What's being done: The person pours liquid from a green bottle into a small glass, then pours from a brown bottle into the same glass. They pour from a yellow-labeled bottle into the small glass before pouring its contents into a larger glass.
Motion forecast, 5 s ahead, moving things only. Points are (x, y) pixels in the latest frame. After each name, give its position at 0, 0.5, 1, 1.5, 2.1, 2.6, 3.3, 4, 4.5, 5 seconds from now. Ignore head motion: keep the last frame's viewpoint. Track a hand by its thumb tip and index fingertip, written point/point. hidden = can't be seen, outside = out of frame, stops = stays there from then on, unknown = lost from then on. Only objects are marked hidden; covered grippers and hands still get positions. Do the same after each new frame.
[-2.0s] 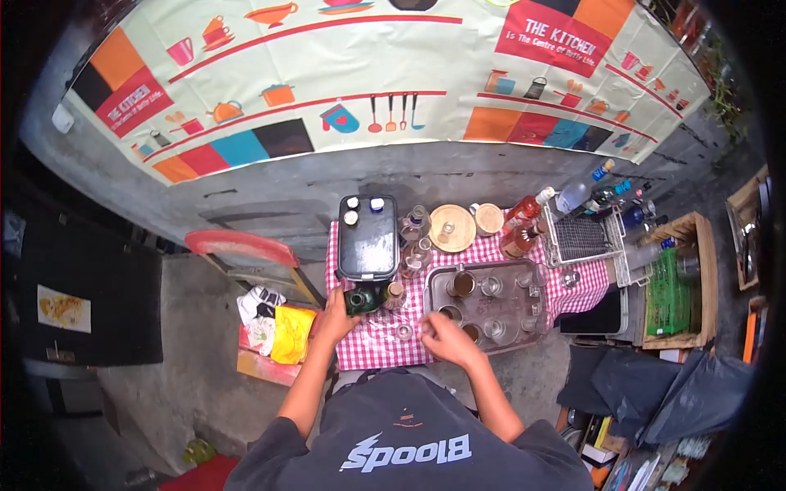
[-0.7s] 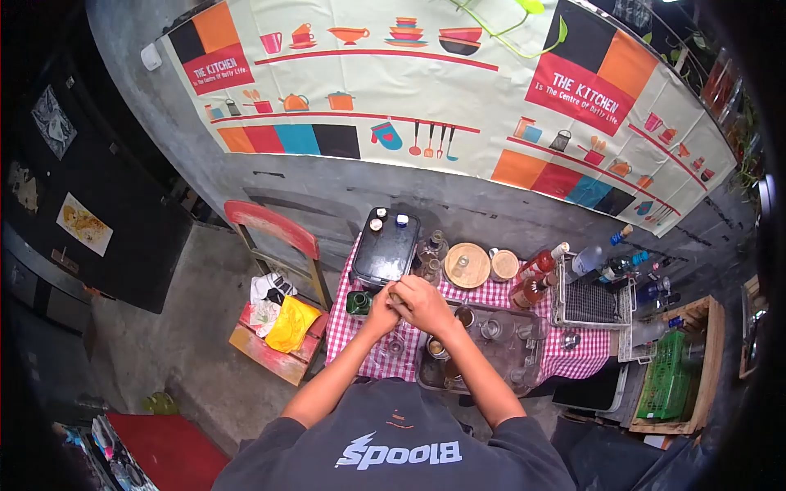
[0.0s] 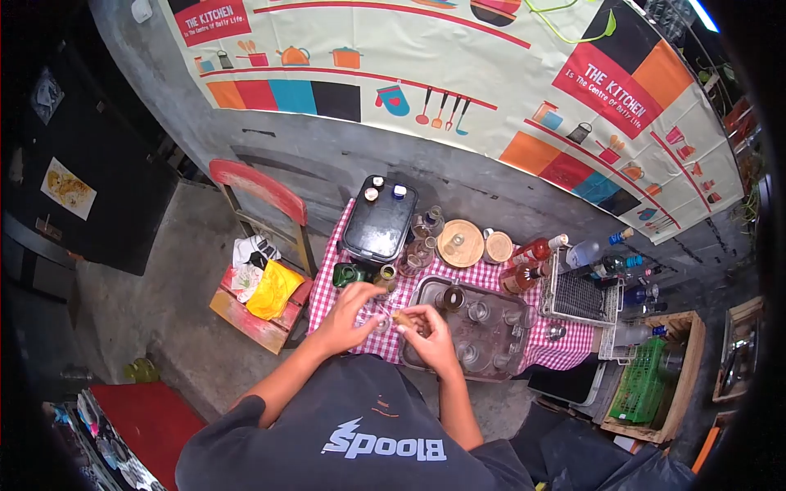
dark wine bottle with gold foil neck: (384, 280) (384, 280) (384, 280) (384, 280) (384, 280) (384, 280) (387, 279) (368, 301) (330, 325) (301, 311)
tan cork stopper: (400, 318) (365, 316) (361, 239) (374, 225) stops
left hand: (381, 317)/(383, 292) (355, 319)/(359, 303) (353, 243)/(356, 232) (371, 233)/(377, 219) (326, 252)/(323, 235) (296, 348)/(289, 343) (285, 348)/(282, 347) (300, 308)/(321, 273) (327, 330)/(325, 317) (316, 318)/(317, 317)
right hand: (398, 328)/(402, 310) (363, 321)/(367, 303) (366, 386)/(375, 391) (368, 397)/(366, 400) (392, 353)/(398, 336) (380, 297)/(395, 266) (378, 274)/(390, 269) (351, 290)/(359, 285) (291, 318)/(304, 306) (366, 340)/(395, 315)

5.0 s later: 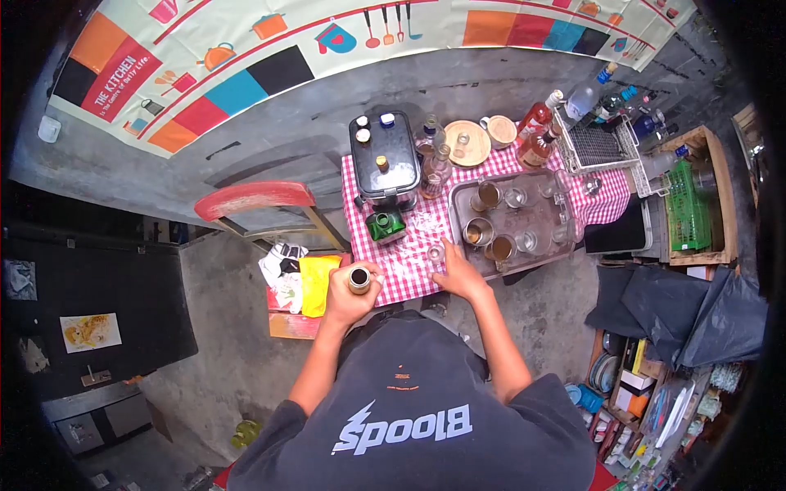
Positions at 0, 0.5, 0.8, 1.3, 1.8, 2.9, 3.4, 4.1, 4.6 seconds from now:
dark wine bottle with gold foil neck: (359, 282) (361, 270) (359, 260) (366, 253) (418, 258) (474, 291) (474, 300) stops
small clear shot glass: (436, 254) (435, 253) (434, 257) (434, 258) (486, 243) (578, 269) (581, 282) stops
left hand: (379, 278)/(379, 276) (377, 268)/(371, 269) (373, 259)/(365, 261) (383, 252)/(376, 253) (458, 257)/(441, 265) (542, 294)/(527, 287) (545, 304)/(529, 296) stops
right hand: (432, 275)/(445, 237) (433, 263)/(443, 240) (429, 265)/(442, 247) (425, 267)/(438, 244) (476, 266)/(479, 226) (572, 287)/(577, 254) (575, 298)/(581, 268) (571, 303)/(578, 273) (575, 304)/(582, 274)

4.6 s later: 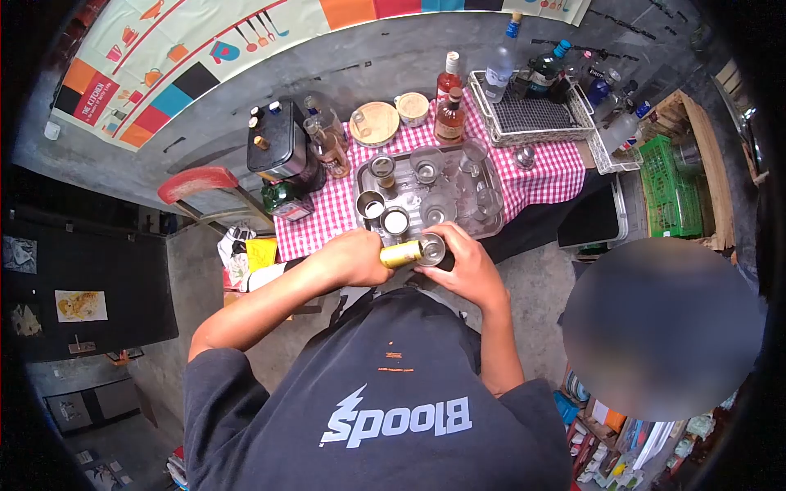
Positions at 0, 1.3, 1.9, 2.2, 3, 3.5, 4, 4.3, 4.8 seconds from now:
dark wine bottle with gold foil neck: (329, 266) (321, 271) (315, 272) (315, 273) (338, 244) (306, 222) (310, 204) stops
small clear shot glass: (431, 249) (429, 253) (425, 253) (426, 252) (425, 246) (375, 227) (350, 209) (345, 219) (350, 194)
left hand: (388, 272)/(365, 261) (384, 275)/(366, 263) (380, 276)/(361, 264) (379, 275)/(361, 263) (363, 239)/(353, 246) (324, 211)/(322, 216) (325, 194)/(323, 198) (326, 196)/(322, 196) (329, 205)/(317, 194)
right hand: (421, 271)/(429, 233) (424, 270)/(425, 236) (421, 271)/(420, 237) (421, 270)/(420, 238) (414, 262)/(421, 230) (365, 242)/(374, 214) (337, 220)/(352, 197) (333, 227)/(350, 206) (338, 209)/(350, 185)

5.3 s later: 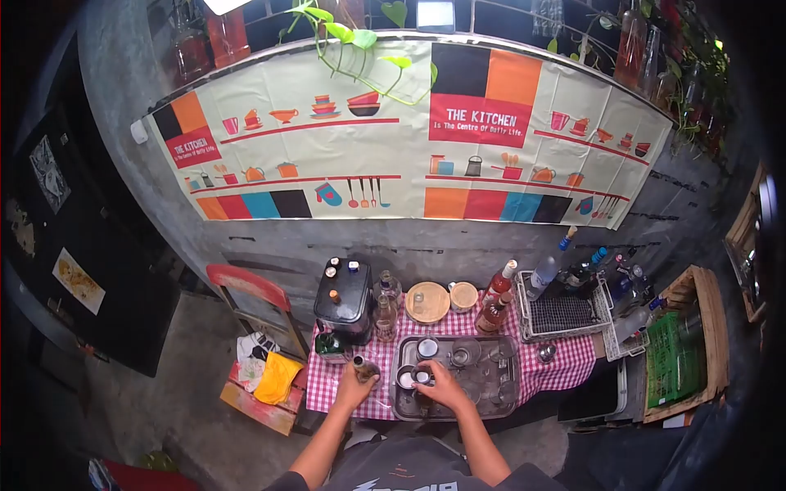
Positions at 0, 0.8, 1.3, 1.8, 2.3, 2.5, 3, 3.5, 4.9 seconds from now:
left hand: (378, 378)/(361, 364) (345, 424)/(331, 420) (326, 424)/(320, 429) (316, 413)/(311, 417) (319, 419)/(317, 419) (319, 419)/(314, 420) (325, 429)/(321, 431) (326, 439)/(324, 442) (313, 417)/(306, 419)

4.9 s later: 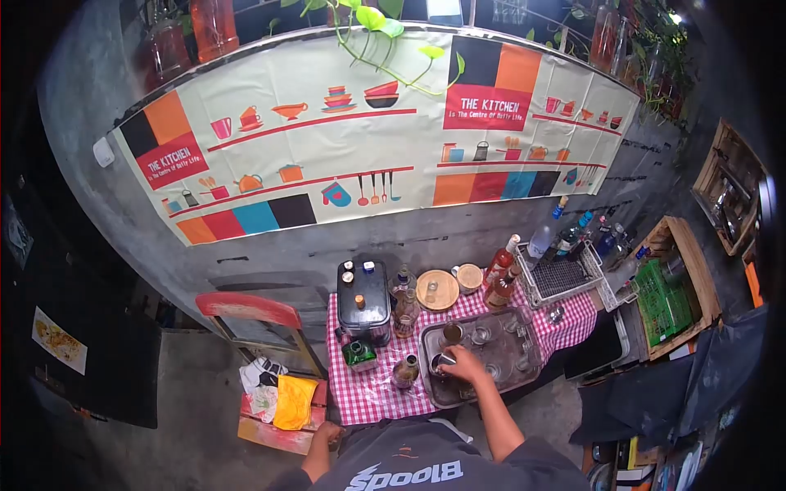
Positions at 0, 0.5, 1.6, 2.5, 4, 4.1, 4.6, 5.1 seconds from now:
dark wine bottle with gold foil neck: (407, 372) (407, 372) (403, 370) (406, 367) (469, 376) (470, 374) (460, 377) (445, 375)
small clear shot glass: (446, 360) (449, 360) (462, 361) (449, 370) (527, 351) (532, 348) (547, 346) (554, 348)
left hand: (347, 431)/(340, 436) (353, 418)/(338, 415) (418, 358)/(410, 353) (427, 362)/(418, 367) (504, 367)/(495, 367) (510, 361)/(500, 362) (524, 361)/(510, 358) (524, 364)/(508, 361)
right hand: (438, 367)/(445, 350) (445, 369)/(451, 351) (459, 373)/(455, 351) (438, 379)/(448, 357) (523, 368)/(521, 339) (529, 364)/(527, 336) (542, 361)/(544, 333) (550, 363)/(551, 335)

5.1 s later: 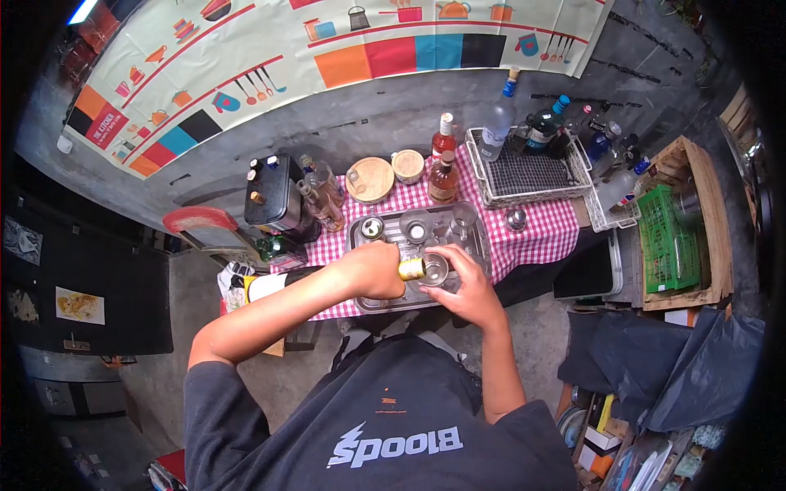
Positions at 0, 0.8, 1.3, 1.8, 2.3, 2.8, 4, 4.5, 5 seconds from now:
dark wine bottle with gold foil neck: (317, 279) (311, 288) (308, 292) (310, 295) (329, 288) (299, 268) (310, 254) stops
small clear shot glass: (434, 270) (423, 279) (413, 283) (408, 281) (383, 249) (353, 227) (356, 261) stops
left hand: (392, 282)/(381, 273) (387, 291)/(377, 283) (382, 297)/(371, 288) (375, 293)/(366, 284) (348, 261)/(342, 269) (301, 235)/(290, 246) (312, 240)/(308, 238) (311, 244)/(302, 221) (292, 297)/(286, 268)
right hand: (424, 290)/(429, 250) (416, 296)/(419, 262) (409, 301)/(411, 268) (401, 299)/(404, 267) (370, 262)/(381, 236) (337, 240)/(352, 215) (347, 271)/(360, 248) stops

